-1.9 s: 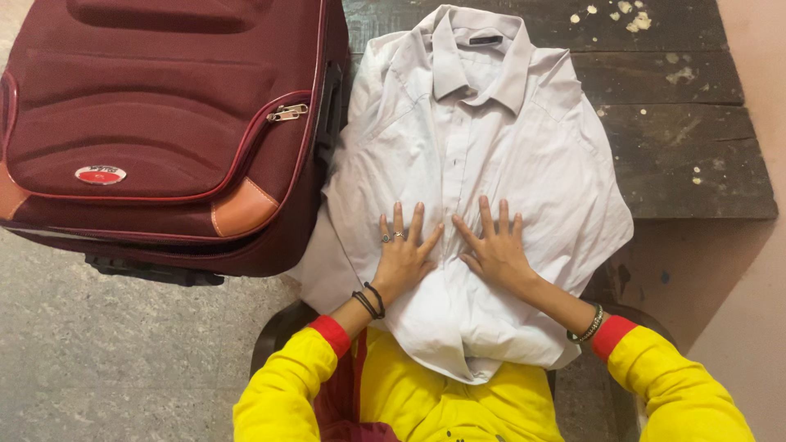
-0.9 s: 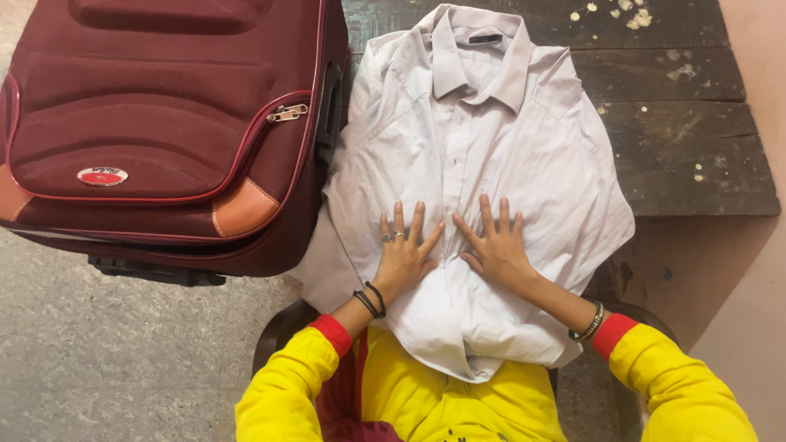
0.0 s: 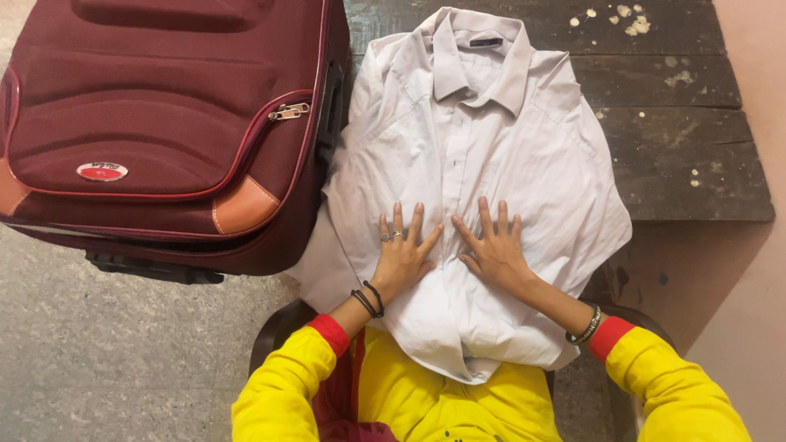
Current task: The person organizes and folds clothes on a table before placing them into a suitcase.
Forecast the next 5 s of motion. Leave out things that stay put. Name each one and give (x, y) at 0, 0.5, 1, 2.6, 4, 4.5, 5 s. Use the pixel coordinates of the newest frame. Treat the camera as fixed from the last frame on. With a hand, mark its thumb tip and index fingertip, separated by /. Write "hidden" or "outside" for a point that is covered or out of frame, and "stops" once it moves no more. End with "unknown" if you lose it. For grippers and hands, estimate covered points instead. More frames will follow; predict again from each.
maroon suitcase: (172, 120) (172, 120) (175, 129) (189, 150) (190, 159) stops
purple patterned fleece hoodie: hidden hidden hidden (91, 143) (74, 155) (77, 149) (72, 156)
left hand: (434, 268)/(442, 225) (403, 206)/(399, 197) (304, 165)/(308, 124) outside (157, 134)/(80, 108) (155, 151)/(76, 109) (132, 141)/(66, 109)
right hand: (459, 258)/(453, 217) (457, 265)/(447, 224) (417, 233)/(425, 193) (391, 256)/(388, 219) (332, 248)/(329, 211) (215, 242)/(198, 218) (252, 261)/(237, 242)

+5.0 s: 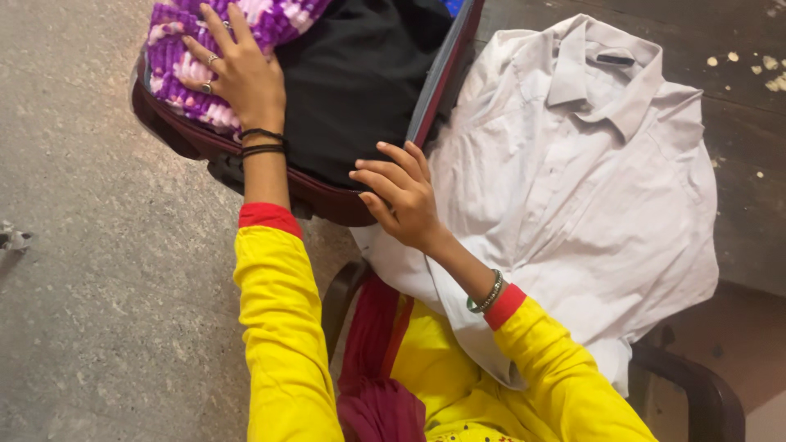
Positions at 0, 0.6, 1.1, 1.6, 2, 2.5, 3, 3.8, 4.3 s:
purple patterned fleece hoodie: (221, 49) (233, 59) (586, 144) (619, 185) (746, 224) (746, 224) (746, 224) (746, 224) (602, 184)
left hand: (269, 53)/(229, 5) (193, 19)/outside (547, 171)/(575, 147) (589, 233)/(595, 186) (596, 227)/(577, 152) (565, 143)/(547, 81) (542, 91)/(527, 42) (602, 175)/(607, 139) (560, 200)/(557, 159)
right hand: (363, 195)/(356, 173) (526, 246)/(508, 227) (656, 205)/(617, 196) (689, 223)/(688, 208) outside outside outside (773, 190)/outside (574, 201)/(607, 178)

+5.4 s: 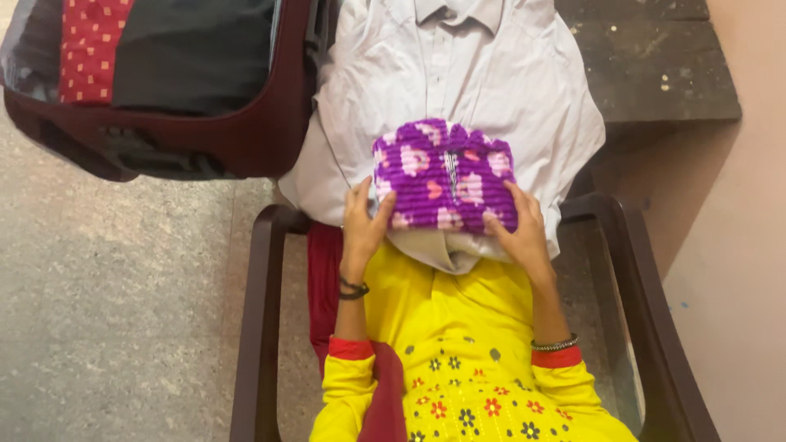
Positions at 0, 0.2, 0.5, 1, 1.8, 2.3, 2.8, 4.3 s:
purple patterned fleece hoodie: (443, 179) (442, 186) (442, 191) (445, 189) (459, 232) (449, 257) (448, 255) (451, 197)
left hand: (389, 195)/(363, 177) (355, 219)/(338, 223) (368, 205)/(350, 206) (404, 166)/(378, 156) (391, 271)/(389, 226) (384, 219)/(385, 209) (416, 204)/(408, 172) (472, 259)/(486, 225)
right hand: (483, 218)/(508, 180) (463, 242)/(488, 198) (464, 238)/(471, 208) (493, 165)/(493, 162) (562, 244)/(540, 211) (530, 204)/(523, 196) (492, 214)/(497, 182) (528, 204)/(497, 192)

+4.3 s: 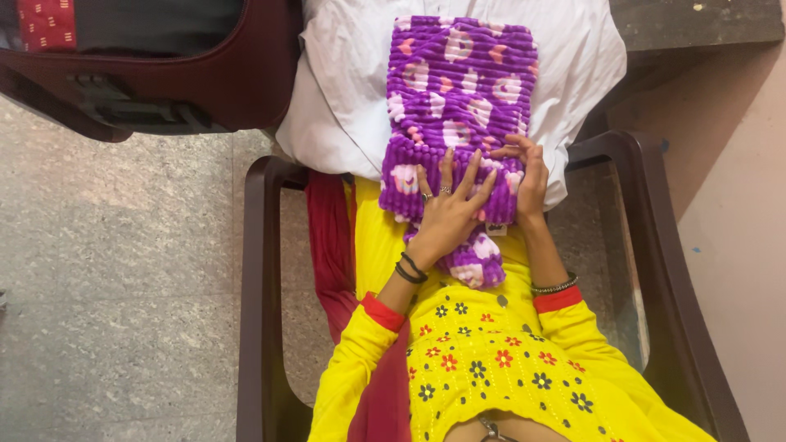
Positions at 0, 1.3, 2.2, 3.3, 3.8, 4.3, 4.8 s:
purple patterned fleece hoodie: (457, 135) (456, 139) (460, 139) (464, 143) (460, 145) (459, 140) (462, 192)
left hand: (482, 211)/(496, 172) (290, 212)/(254, 207) (398, 194)/(387, 156) (397, 198)/(396, 168) (390, 209)/(388, 179) (376, 201)/(375, 179) (360, 208)/(365, 186)
right hand: (542, 148)/(508, 139) (491, 163)/(500, 143) (446, 200)/(446, 172) (509, 239)/(511, 185) (524, 232)/(513, 193) (539, 208)/(533, 190) (625, 201)/(620, 188)

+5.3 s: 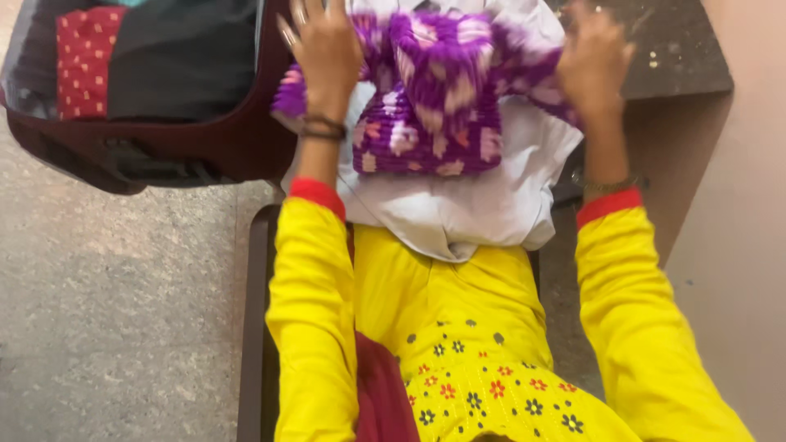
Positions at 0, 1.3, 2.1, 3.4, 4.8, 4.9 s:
purple patterned fleece hoodie: (432, 96) (429, 106) (429, 110) (429, 125) stops
left hand: (347, 28)/(341, 8) (450, 161)/(433, 126) (450, 169)/(434, 136) (418, 89)/(429, 65) stops
right hand: (565, 45)/(567, 28) (453, 118)/(457, 111) (449, 29)/(445, 16) (439, 86)/(437, 76) (439, 92)/(434, 85) (438, 96)/(435, 89)

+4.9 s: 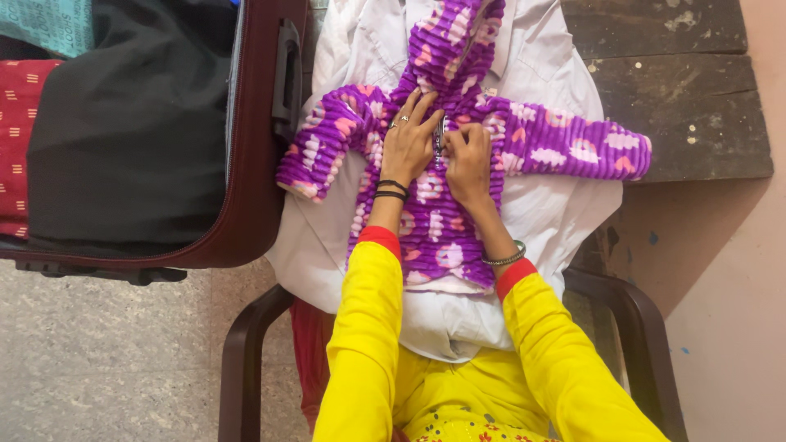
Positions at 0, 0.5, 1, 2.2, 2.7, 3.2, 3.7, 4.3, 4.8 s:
purple patterned fleece hoodie: (434, 178) (434, 179) (435, 177) (455, 135) (439, 147) (429, 148) (439, 157) (431, 157) (429, 156)
left hand: (431, 130)/(441, 112) (427, 131)/(439, 112) (427, 124)/(437, 102) outside (366, 96)/(351, 75) (351, 93)/(345, 63) (381, 173)/(355, 169) (449, 157)/(429, 110) (442, 159)/(428, 113)
right hand: (450, 147)/(447, 139) (446, 165)/(443, 161) (449, 163)/(449, 161) outside (565, 123)/(579, 96) (561, 144)/(565, 130) (486, 224)/(496, 174) (448, 164)/(468, 122) (440, 135)/(463, 100)

